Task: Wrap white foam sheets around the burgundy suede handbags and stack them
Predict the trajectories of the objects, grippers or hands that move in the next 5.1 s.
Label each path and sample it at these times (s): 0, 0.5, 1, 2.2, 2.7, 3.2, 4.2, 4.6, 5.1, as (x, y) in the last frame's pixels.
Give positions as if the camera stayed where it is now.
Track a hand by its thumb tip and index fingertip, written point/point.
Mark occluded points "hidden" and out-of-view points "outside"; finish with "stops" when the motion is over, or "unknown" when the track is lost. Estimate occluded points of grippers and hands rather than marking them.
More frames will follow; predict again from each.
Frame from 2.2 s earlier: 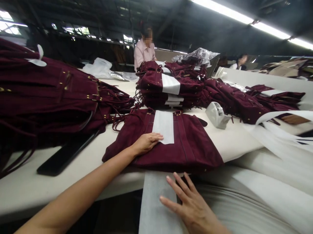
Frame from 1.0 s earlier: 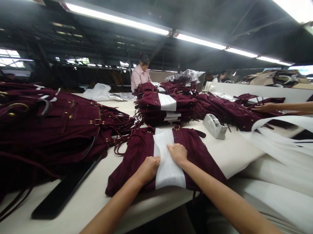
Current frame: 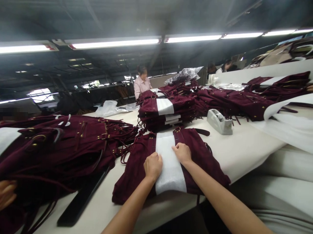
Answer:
left hand: (158, 155)/(159, 161) (157, 154)/(157, 161) (157, 153)/(155, 161) (167, 162)/(161, 166) (163, 155)/(161, 159) (164, 154)/(161, 160) (157, 150)/(157, 151) (173, 153)/(175, 148) (177, 159)/(172, 149)
right hand: (174, 147)/(175, 150) (176, 142)/(174, 145) (168, 149)/(171, 153) unknown

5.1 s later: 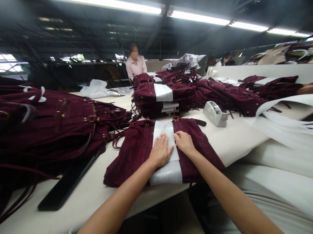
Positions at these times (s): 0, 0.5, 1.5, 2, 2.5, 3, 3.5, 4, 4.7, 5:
right hand: (175, 135)/(174, 135) (172, 133)/(173, 135) (170, 131)/(173, 137) (175, 131)/(173, 135) (173, 131)/(173, 132) (173, 144)/(175, 141) (228, 106)/(228, 108) (221, 107)/(223, 109) (224, 116)/(227, 119) (228, 121)/(230, 123)

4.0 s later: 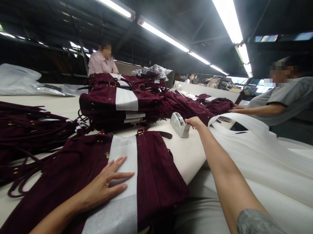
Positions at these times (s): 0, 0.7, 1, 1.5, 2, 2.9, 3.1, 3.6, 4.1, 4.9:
piece of clear tape: hidden (188, 131) (189, 133) (138, 185) (134, 192) (135, 209) (127, 204) (122, 205) stops
right hand: (185, 120)/(186, 121) (187, 129)/(190, 131) (190, 133)/(192, 135) (133, 185)/(136, 186) (126, 192)/(124, 199) (128, 225)/(133, 223) (127, 211)/(121, 194) (187, 119)/(187, 122) (184, 119)/(185, 121) (189, 135)/(189, 138)

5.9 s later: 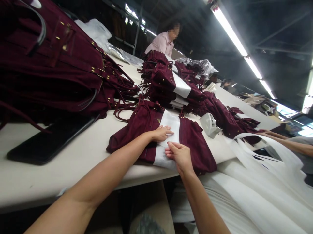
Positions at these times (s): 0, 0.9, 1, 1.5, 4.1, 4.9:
left hand: (167, 137)/(173, 134) (167, 137)/(173, 134) (167, 137)/(174, 135) (165, 138)/(173, 132) (124, 169)/(116, 151) (173, 180)/(184, 152)
right hand: (167, 142)/(166, 144) (163, 148)/(166, 147) (162, 151)/(166, 153) (163, 155)/(161, 144) (168, 134)/(165, 132) (204, 148)/(201, 147)

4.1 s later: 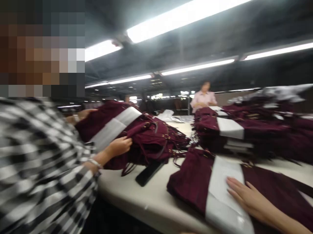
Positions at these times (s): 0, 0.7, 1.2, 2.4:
burgundy suede handbag: (235, 194) (223, 193) (248, 148) (225, 225)
white foam strip: (226, 194) (225, 191) (268, 173) (225, 221)
left hand: (174, 193)/(172, 184) outside/(250, 213) (248, 156)/(245, 155) (226, 212)/(229, 215)
right hand: (219, 182)/(217, 179) (308, 223)/(300, 220) (269, 73)/(258, 82) (232, 184)/(232, 175)

